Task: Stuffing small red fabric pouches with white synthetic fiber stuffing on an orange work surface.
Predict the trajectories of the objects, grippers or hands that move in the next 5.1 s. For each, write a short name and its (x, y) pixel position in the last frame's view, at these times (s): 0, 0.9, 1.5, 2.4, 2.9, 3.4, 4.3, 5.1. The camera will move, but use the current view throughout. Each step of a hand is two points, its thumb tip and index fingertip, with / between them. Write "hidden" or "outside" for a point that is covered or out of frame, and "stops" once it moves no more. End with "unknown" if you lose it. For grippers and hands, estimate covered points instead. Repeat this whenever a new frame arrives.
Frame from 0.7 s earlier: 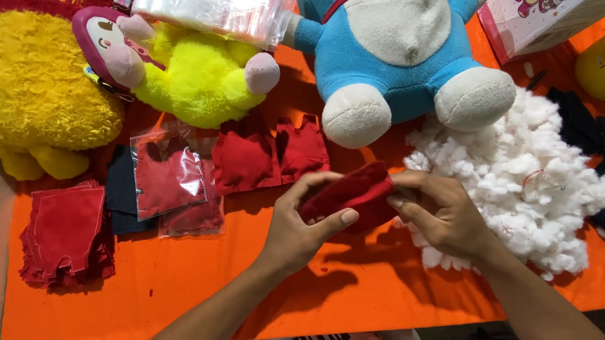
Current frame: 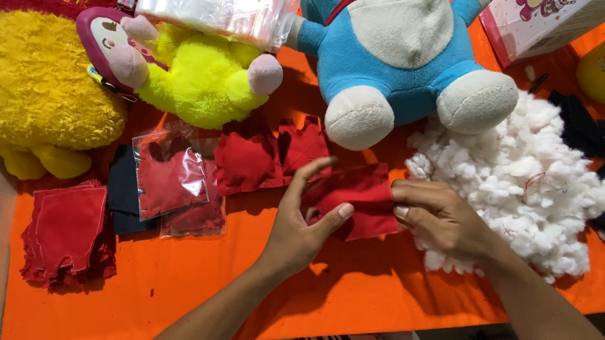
red fabric pouch: (354, 200) (358, 193) (357, 194) (346, 204) (346, 205) (344, 201) (339, 198) (358, 196)
left hand: (350, 206)/(332, 157) (344, 203)/(357, 189) (348, 203)/(354, 181) (357, 213)/(357, 190) (357, 214)/(357, 193) (356, 211)/(355, 189) (358, 210)/(352, 178) (363, 222)/(371, 193)
right hand: (406, 205)/(375, 199) (400, 196)/(381, 185) (396, 197)/(381, 190) (394, 205)/(370, 202) (381, 202)/(370, 198) (387, 199)/(381, 188) (380, 217)/(367, 189) (381, 215)/(380, 202)

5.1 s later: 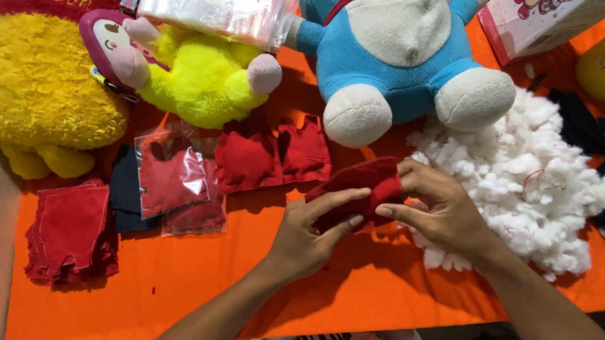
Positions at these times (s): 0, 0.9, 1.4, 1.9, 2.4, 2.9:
red fabric pouch: (355, 194) (380, 192) stops
right hand: (379, 212)/(377, 199) (380, 217)/(375, 211) (381, 219)/(383, 223) (380, 231)/(387, 237) (374, 222)/(377, 225) (370, 233)/(375, 222)

